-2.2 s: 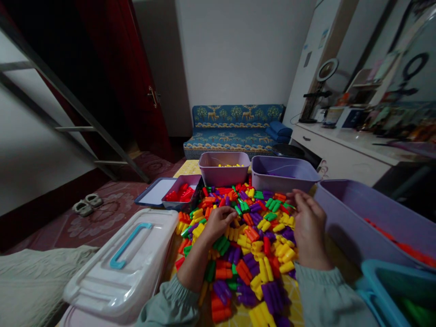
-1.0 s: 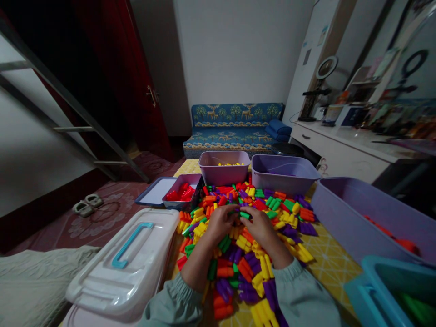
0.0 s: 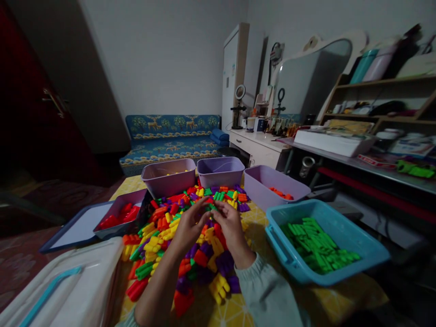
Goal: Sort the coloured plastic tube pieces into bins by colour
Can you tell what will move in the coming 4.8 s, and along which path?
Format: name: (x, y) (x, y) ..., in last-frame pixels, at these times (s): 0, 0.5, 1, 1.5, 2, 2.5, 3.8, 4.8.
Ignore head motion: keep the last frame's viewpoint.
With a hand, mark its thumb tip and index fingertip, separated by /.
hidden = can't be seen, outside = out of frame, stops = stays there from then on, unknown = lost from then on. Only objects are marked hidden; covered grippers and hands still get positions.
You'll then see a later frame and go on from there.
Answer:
left hand: (210, 214)/(210, 199) (207, 215)/(209, 208) (199, 223)/(206, 219) (201, 221)/(206, 219) (200, 221)/(205, 215) (201, 222)/(205, 217) (202, 221)/(206, 218) (316, 282)/(317, 250)
right hand: (215, 210)/(215, 202) (271, 199)/(254, 190) (202, 219)/(200, 216) (206, 216)/(202, 215) (204, 219)/(202, 216) (204, 219)/(202, 220) (208, 215)/(203, 217) (267, 184)/(267, 177)

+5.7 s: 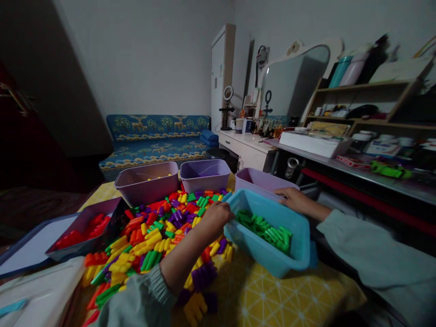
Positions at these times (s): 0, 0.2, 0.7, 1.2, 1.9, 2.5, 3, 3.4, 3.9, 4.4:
teal plastic bin of green pieces: (267, 231) (260, 227) (254, 231) (270, 250) (273, 249) (274, 249) (289, 253) (307, 260) (307, 257) (315, 273)
lavender bin of orange pieces: (264, 184) (264, 184) (263, 185) (257, 184) (257, 184) (252, 182) (250, 181) (248, 183) (254, 184) (252, 184)
left hand: (225, 220)/(229, 226) (217, 210)/(222, 216) (239, 251)/(248, 255) (261, 258)/(264, 271) (259, 273)/(264, 268) (254, 274)/(266, 271) (259, 272)/(273, 272) (290, 266)/(297, 263) (289, 266)/(296, 262) (298, 269)/(305, 266)
right hand: (280, 202)/(269, 197) (280, 202)/(270, 198) (268, 202)/(260, 195) (255, 197)/(250, 191) (266, 201)/(265, 202) (255, 192)/(258, 198) (252, 190)/(257, 198) (247, 191)/(252, 198) (252, 200)/(259, 204) (240, 196)/(247, 196)

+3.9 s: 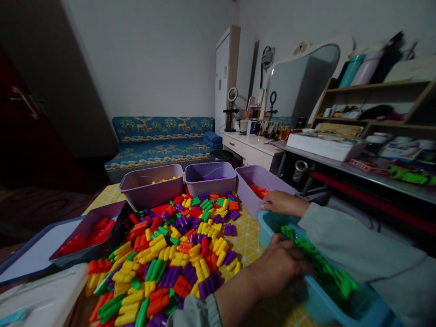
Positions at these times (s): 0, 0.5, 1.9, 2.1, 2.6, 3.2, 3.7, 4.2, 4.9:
teal plastic bin of green pieces: (322, 270) (332, 288) (323, 264) (322, 263) (314, 259) (309, 251) (314, 258) (298, 254) (295, 248)
lavender bin of orange pieces: (262, 189) (260, 189) (250, 198) (250, 197) (250, 198) (249, 197) (254, 196) stops
left hand: (305, 282)/(312, 277) (316, 286)/(323, 283) (243, 216)/(251, 205) (246, 211)/(251, 208) (243, 210)/(249, 212) (241, 210)/(247, 212) (242, 202)/(247, 205) (233, 192)/(239, 197) (227, 220)/(238, 218)
right hand: (261, 206)/(268, 210) (248, 201)/(255, 201) (313, 222)/(314, 221) (306, 222)/(303, 225) (296, 216)/(294, 218) (293, 211)/(290, 212) (298, 214)/(297, 217) (296, 213)/(297, 218) (305, 220)/(301, 203)

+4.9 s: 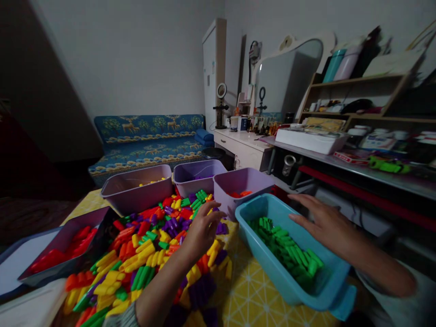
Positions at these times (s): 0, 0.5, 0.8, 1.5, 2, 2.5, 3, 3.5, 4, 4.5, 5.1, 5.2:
red tube piece: hidden hidden hidden hidden hidden hidden hidden hidden (180, 218) (167, 229) (166, 230) (165, 232)
left hand: (216, 220)/(227, 217) (176, 260)/(184, 245) (174, 271)/(179, 255) (176, 274)/(180, 255) (174, 274)/(180, 256) (175, 274)/(180, 256) (176, 273)/(180, 256) (176, 274)/(180, 256) (175, 273)/(179, 254) (164, 230)/(161, 222) (169, 239)/(171, 231) (168, 239)/(171, 233)
right hand: (292, 215)/(288, 198) (185, 259)/(177, 249) (186, 260)/(177, 245) (186, 259)/(178, 244) (186, 258)/(178, 245) (184, 260)/(178, 245) (206, 222)/(203, 220) (187, 213)/(182, 206) (182, 216)/(181, 213) (164, 235)/(167, 230) (168, 229)/(171, 224) (166, 231)/(170, 226)

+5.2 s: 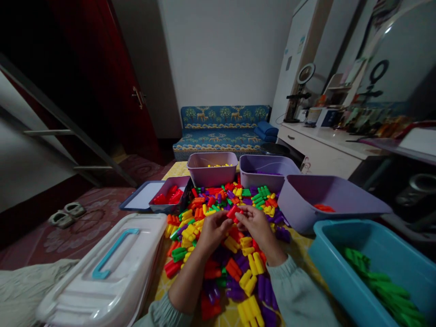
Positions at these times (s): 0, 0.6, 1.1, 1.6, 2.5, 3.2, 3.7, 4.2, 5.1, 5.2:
red tube piece: (232, 213) (225, 214) (168, 190) hidden hidden hidden hidden hidden hidden hidden
orange tube piece: hidden hidden hidden hidden (231, 214) (238, 208) hidden hidden hidden hidden
orange tube piece: hidden hidden hidden hidden hidden hidden hidden (240, 223) (238, 210) (240, 207)
left hand: (235, 220)/(236, 216) (228, 219)/(229, 212) (170, 193)/(170, 193) (220, 228)/(222, 228) (235, 217)/(231, 214) (229, 214)/(227, 217) (229, 214)/(226, 215) (226, 230)/(227, 223) (224, 220)/(224, 211) (224, 220)/(224, 212)
right hand: (235, 213)/(237, 210) (228, 217)/(228, 211) (239, 211)/(239, 208) (255, 224)/(254, 225) (242, 215)/(240, 211) (239, 214)/(241, 220) (288, 193)/(283, 191) (239, 227)/(238, 218) (235, 213)/(236, 216) (239, 211)/(243, 219)

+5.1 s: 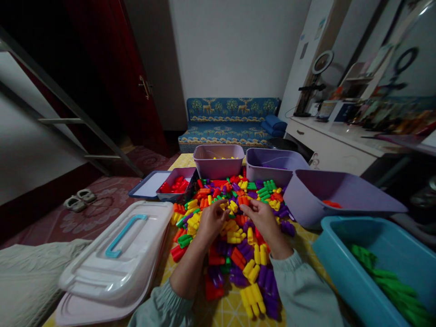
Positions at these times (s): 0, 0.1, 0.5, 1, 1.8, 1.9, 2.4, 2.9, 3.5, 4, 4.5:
orange tube piece: (243, 202) (246, 199) (316, 181) hidden hidden hidden hidden hidden hidden hidden hidden
yellow tube piece: hidden hidden hidden hidden hidden hidden (229, 216) (217, 205) (217, 205) (220, 205) hidden
left hand: (229, 211)/(229, 203) (229, 211)/(229, 203) (228, 213)/(231, 207) (229, 216)/(232, 213) (226, 237)/(233, 217) (230, 235)/(235, 212) (236, 222)/(237, 200) (229, 207)/(220, 191) (229, 210)/(221, 189) (228, 213)/(226, 189) (226, 207)/(229, 203)
right hand: (241, 204)/(241, 207) (245, 202)/(248, 211) (311, 182)/(304, 184) (297, 185)/(291, 187) (245, 231)/(245, 212) (240, 225)/(242, 210) (237, 218)/(236, 206) (241, 208)/(241, 197) (235, 211)/(234, 205) (233, 213)/(232, 208) (237, 210)/(238, 212)

